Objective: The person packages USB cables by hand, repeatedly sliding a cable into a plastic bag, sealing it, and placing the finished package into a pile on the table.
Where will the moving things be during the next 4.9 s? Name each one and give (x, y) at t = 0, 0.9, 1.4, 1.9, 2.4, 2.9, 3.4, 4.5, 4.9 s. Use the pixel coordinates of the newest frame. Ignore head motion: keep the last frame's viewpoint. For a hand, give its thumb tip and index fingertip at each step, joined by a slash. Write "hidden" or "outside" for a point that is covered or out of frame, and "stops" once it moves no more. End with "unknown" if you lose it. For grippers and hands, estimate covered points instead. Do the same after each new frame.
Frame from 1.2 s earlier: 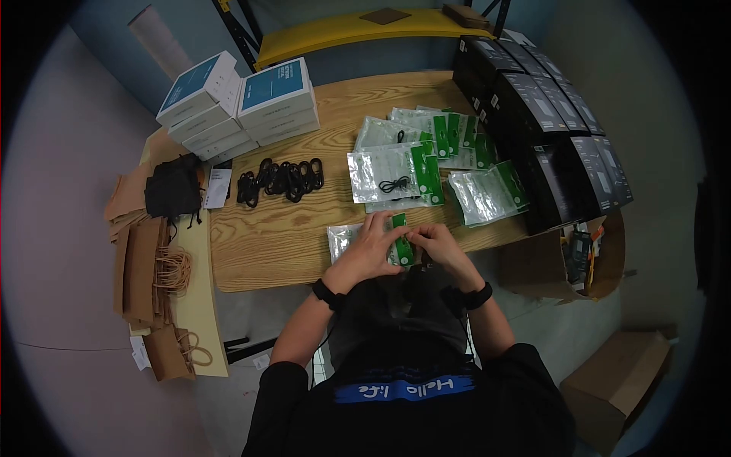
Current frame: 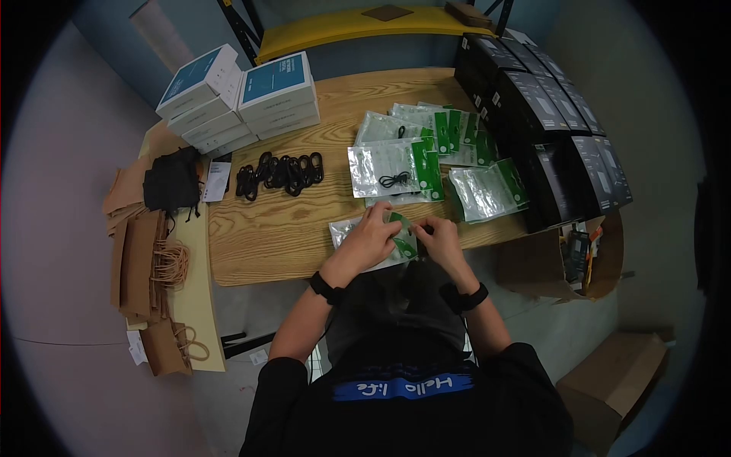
clear plastic bag with green header: (372, 242) (373, 240) (369, 244) (367, 247) (370, 249) (393, 259) (381, 258) (383, 257) (395, 177)
coiled black USB cable: (425, 230) (417, 236) (416, 231) (409, 240) (402, 249) (395, 259) (385, 256) (386, 257) (395, 183)
left hand: (389, 241)/(397, 231) (396, 239)/(397, 230) (397, 243)/(400, 236) (398, 238)/(402, 210) (399, 242)/(392, 204) (394, 242)/(392, 233) (387, 227)/(392, 218) (387, 225)/(386, 211) (348, 198)/(334, 179)
right hand: (413, 228)/(417, 229) (411, 237)/(413, 229) (411, 235)/(408, 232) (403, 247)/(396, 248) (402, 248)/(401, 239) (420, 233)/(425, 229) (410, 243)/(410, 250) (406, 239)/(403, 242) (431, 187)/(424, 180)

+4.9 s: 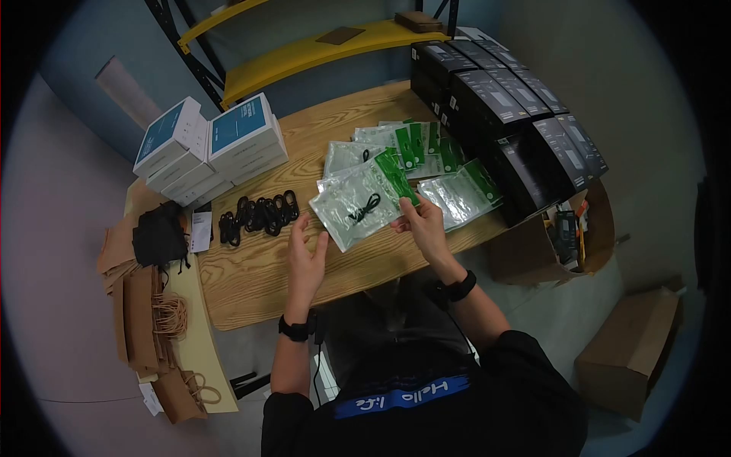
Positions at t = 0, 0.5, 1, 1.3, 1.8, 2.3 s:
clear plastic bag with green header: (363, 202) (365, 193) (374, 193) (354, 154) (354, 153) (349, 158)
coiled black USB cable: (364, 208) (361, 198) (369, 196) (351, 157) stops
green-topped bag containing a black cable: (343, 178) (348, 174) (352, 171) (355, 169) (354, 170) hidden
left hand: (322, 231)/(307, 215) (345, 205)/(323, 194) (348, 199)/(347, 193) (333, 167)/(337, 162) (347, 165)/(332, 153) (371, 198)/(367, 171)
right hand: (400, 206)/(393, 199) (389, 244)/(392, 220) (384, 253)/(382, 232) (387, 249)/(384, 233) (390, 243)/(385, 233) (391, 242)/(386, 233)

